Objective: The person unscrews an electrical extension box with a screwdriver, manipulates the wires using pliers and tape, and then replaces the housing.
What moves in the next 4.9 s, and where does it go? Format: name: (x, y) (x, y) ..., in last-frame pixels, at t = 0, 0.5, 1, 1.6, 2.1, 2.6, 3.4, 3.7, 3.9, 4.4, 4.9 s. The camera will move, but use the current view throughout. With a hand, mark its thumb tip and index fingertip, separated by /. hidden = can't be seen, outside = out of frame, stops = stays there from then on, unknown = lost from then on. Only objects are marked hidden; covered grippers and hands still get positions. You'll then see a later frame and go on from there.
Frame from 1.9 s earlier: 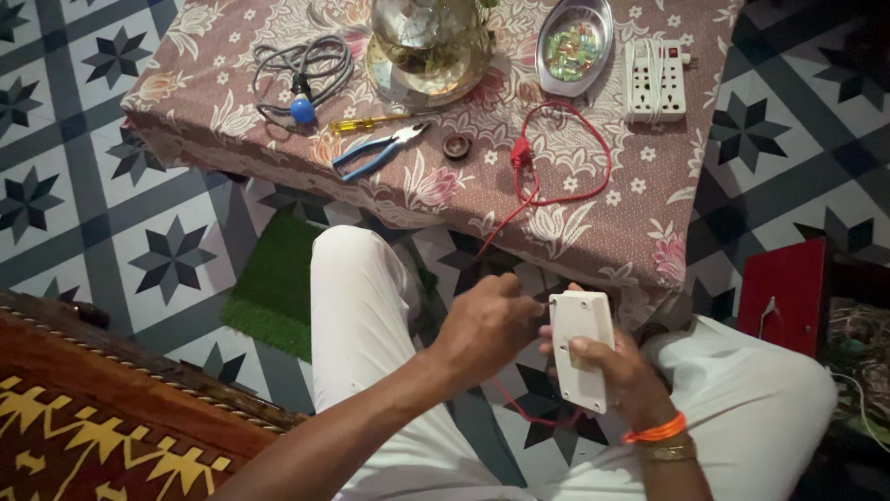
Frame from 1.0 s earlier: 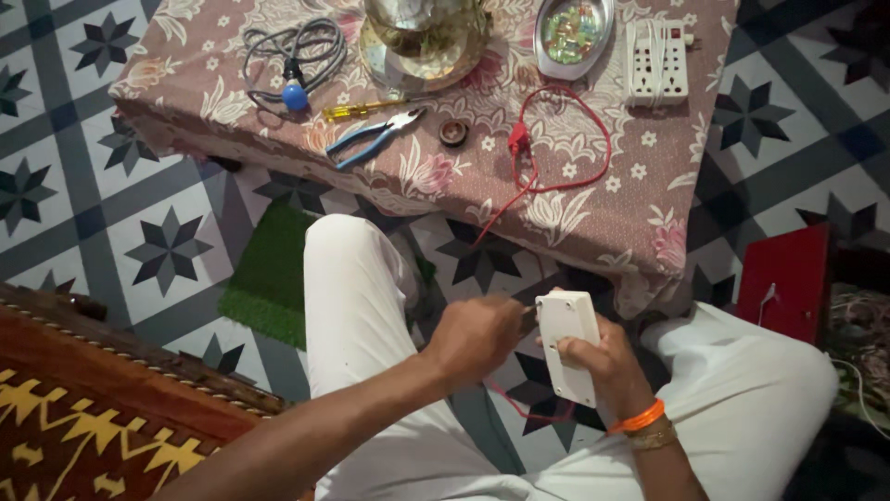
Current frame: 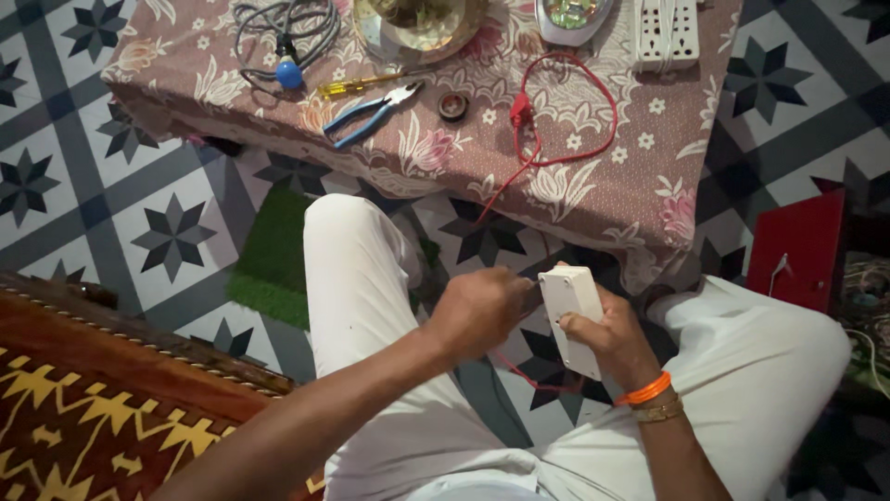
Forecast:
scorched white extension box with red cord: (573, 320) (577, 319) (582, 320) (579, 320) (575, 324) (577, 325) (600, 305) (600, 298) (601, 300) (619, 290) (629, 295)
small yellow screwdriver: (531, 285) hidden hidden hidden hidden hidden (552, 292) (550, 280) (558, 283) (562, 283) (571, 296)
left hand: (526, 297)/(524, 291) (524, 303)/(529, 280) (536, 303)/(536, 288) (526, 298)/(540, 294) (532, 299)/(528, 304) (531, 303)/(534, 280) (564, 317)/(568, 313) (577, 332)/(564, 308) (585, 349)/(577, 306) (594, 344)/(579, 316) (598, 371)/(587, 310)
right hand: (567, 319)/(556, 279) (572, 320)/(559, 291) (577, 317)/(561, 289) (573, 318)/(561, 290) (571, 325)/(556, 301) (575, 325)/(557, 289) (631, 282)/(585, 263) (596, 300)/(625, 259) (605, 294)/(613, 265) (650, 278)/(614, 274) (677, 288)/(630, 255)

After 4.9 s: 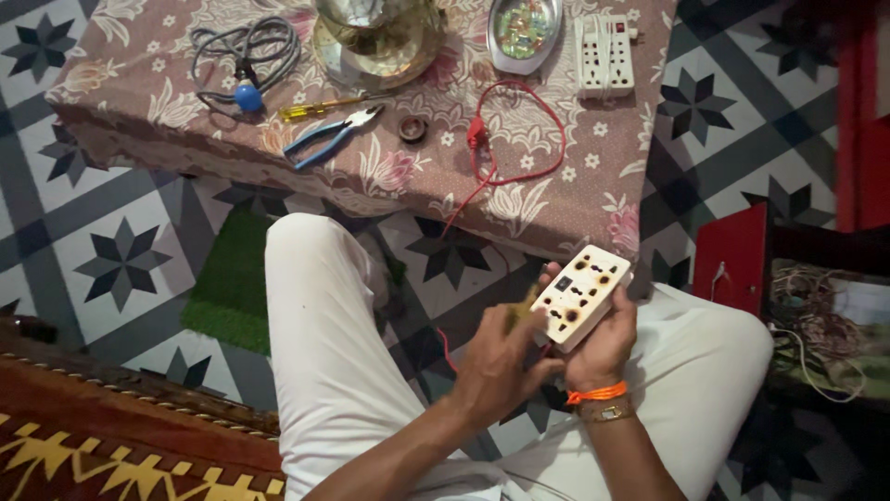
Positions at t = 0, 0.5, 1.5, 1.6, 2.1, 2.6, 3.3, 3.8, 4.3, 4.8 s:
scorched white extension box with red cord: (580, 295) (576, 297) (592, 292) (593, 292) (595, 293) (594, 293) (594, 292) (597, 291) (609, 239) (577, 183)
small yellow screwdriver: (527, 299) (508, 292) (554, 329) (555, 328) (529, 292) (537, 302) (550, 294) (538, 283) (545, 241) (532, 126)
left hand: (556, 369)/(542, 312) (557, 360)/(534, 302) (533, 369)/(550, 328) (536, 368)/(553, 326) (515, 329)/(523, 300) (524, 328)/(527, 306) (536, 327)/(549, 292) (528, 309)/(529, 277) (577, 263)/(579, 260) (517, 174)/(530, 137)
right hand: (621, 286)/(579, 257) (623, 293)/(582, 253) (642, 276)/(589, 248) (640, 276)/(589, 246) (645, 276)/(594, 244) (649, 279)/(598, 245) (651, 278)/(599, 247) (668, 280)/(597, 242) (661, 210)/(587, 206) (616, 141)/(557, 156)

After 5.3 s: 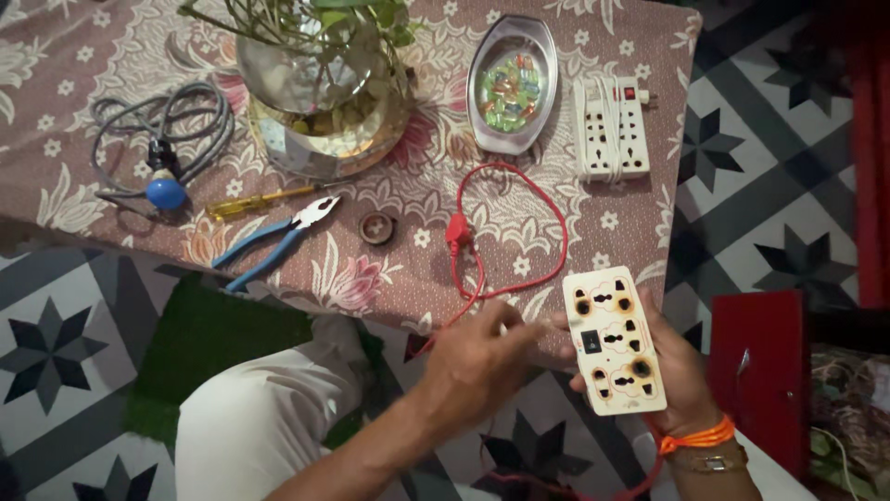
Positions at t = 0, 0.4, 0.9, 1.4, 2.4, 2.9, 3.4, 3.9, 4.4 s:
scorched white extension box with red cord: (613, 341) (630, 335) (623, 317) (633, 324) (627, 310) (598, 307) (591, 295) (596, 284) (594, 280)
small yellow screwdriver: (535, 330) (473, 286) (416, 246) (430, 282) stops
long yellow screwdriver: (266, 202) (266, 202) (266, 202) (343, 259) (556, 418) (531, 399) (537, 388) (537, 378) (543, 360)
left hand: (535, 359)/(547, 326) (477, 308)/(483, 283) (404, 251)/(395, 234) (287, 194)/(279, 181) (525, 485)/(532, 432) (520, 462)/(514, 409) (519, 449)/(517, 405) (514, 443)/(517, 397) (523, 424)/(529, 372)
right hand: (652, 295)/(583, 293) (680, 284)/(598, 286) (674, 270)/(595, 272) (687, 276)/(606, 272) (674, 286)/(616, 273) (622, 297)/(619, 278) (618, 300)/(655, 268) (590, 302)/(626, 267) (566, 321)/(607, 267)

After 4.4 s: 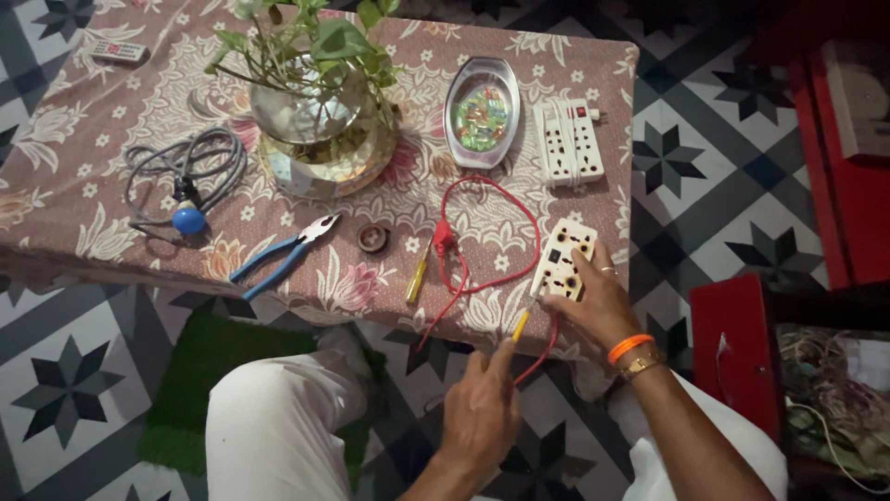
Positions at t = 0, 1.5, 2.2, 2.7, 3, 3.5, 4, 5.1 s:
long yellow screwdriver: (520, 327) (538, 295) (536, 294) (548, 304) (549, 304) (560, 283) (566, 295) (574, 294)
left hand: (509, 386)/(509, 340) (520, 362)/(524, 321) (519, 360)/(523, 324) (528, 363)/(533, 327) (525, 359)/(531, 327) (537, 333)/(541, 304) (540, 343)/(544, 311) (551, 337)/(558, 300)
right hand: (544, 300)/(576, 250) (545, 280)/(562, 248) (545, 281)/(561, 246) (554, 287)/(567, 237) (557, 289)/(576, 241) (552, 294)/(583, 246) (557, 292)/(590, 251) (550, 290)/(590, 247)

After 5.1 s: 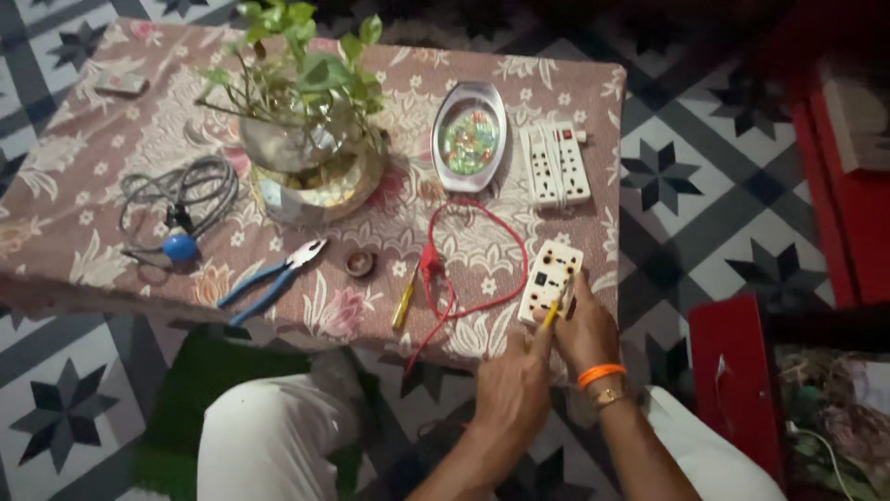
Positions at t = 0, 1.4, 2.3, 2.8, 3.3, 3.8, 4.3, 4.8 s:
scorched white extension box with red cord: (551, 283) (553, 277) (552, 281) (557, 282) (549, 279) (546, 278) (538, 290) (515, 294)
long yellow screwdriver: (549, 317) (527, 293) (532, 291) (526, 283) (360, 239) (375, 252) (367, 260) (367, 260)
left hand: (538, 359)/(544, 321) (522, 344)/(520, 330) (534, 328)/(525, 314) (529, 330)/(520, 313) (375, 267)/(367, 245) (385, 277)/(374, 270) (491, 349)/(506, 292) (446, 291)/(463, 260)
right hand: (540, 310)/(580, 266) (539, 312)/(568, 277) (539, 312)/(568, 270) (541, 318)/(569, 284) (536, 304)/(568, 268) (532, 299)/(562, 292) (545, 297)/(548, 276) (524, 301)/(509, 283)

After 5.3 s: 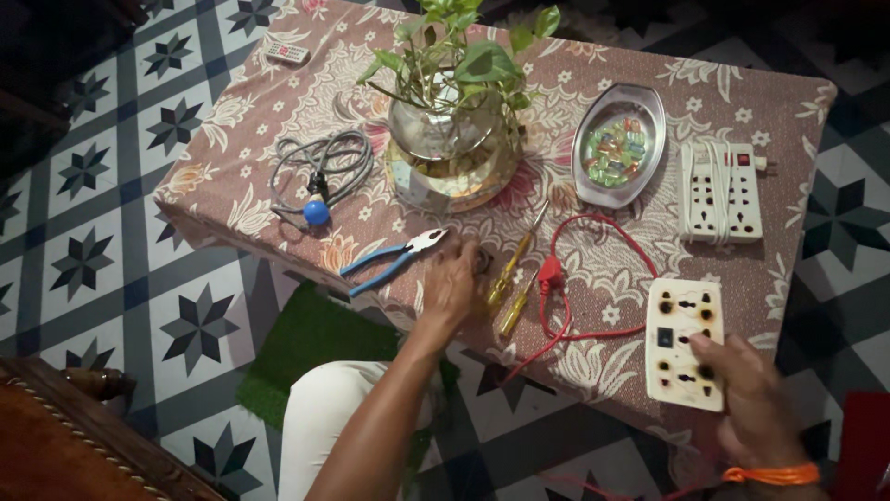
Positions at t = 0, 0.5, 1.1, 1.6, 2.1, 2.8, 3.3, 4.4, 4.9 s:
scorched white extension box with red cord: (684, 342) (696, 347) (728, 361) stops
roll of black electrical tape: (477, 260) (564, 294) (645, 356) (667, 359) (663, 373) outside hidden outside outside
left hand: (480, 282)/(474, 239) (559, 318)/(566, 267) (633, 376)/(651, 334) (637, 385)/(654, 371) (645, 391)/(654, 333) (622, 395)/(631, 367) (613, 402)/(620, 378) (635, 401)/(641, 376) (651, 404)/(657, 382)
right hand: (704, 341)/(688, 332) (700, 349)/(702, 339) (655, 388)/(666, 324) (657, 393)/(679, 334) (661, 393)/(670, 345) outside outside outside outside

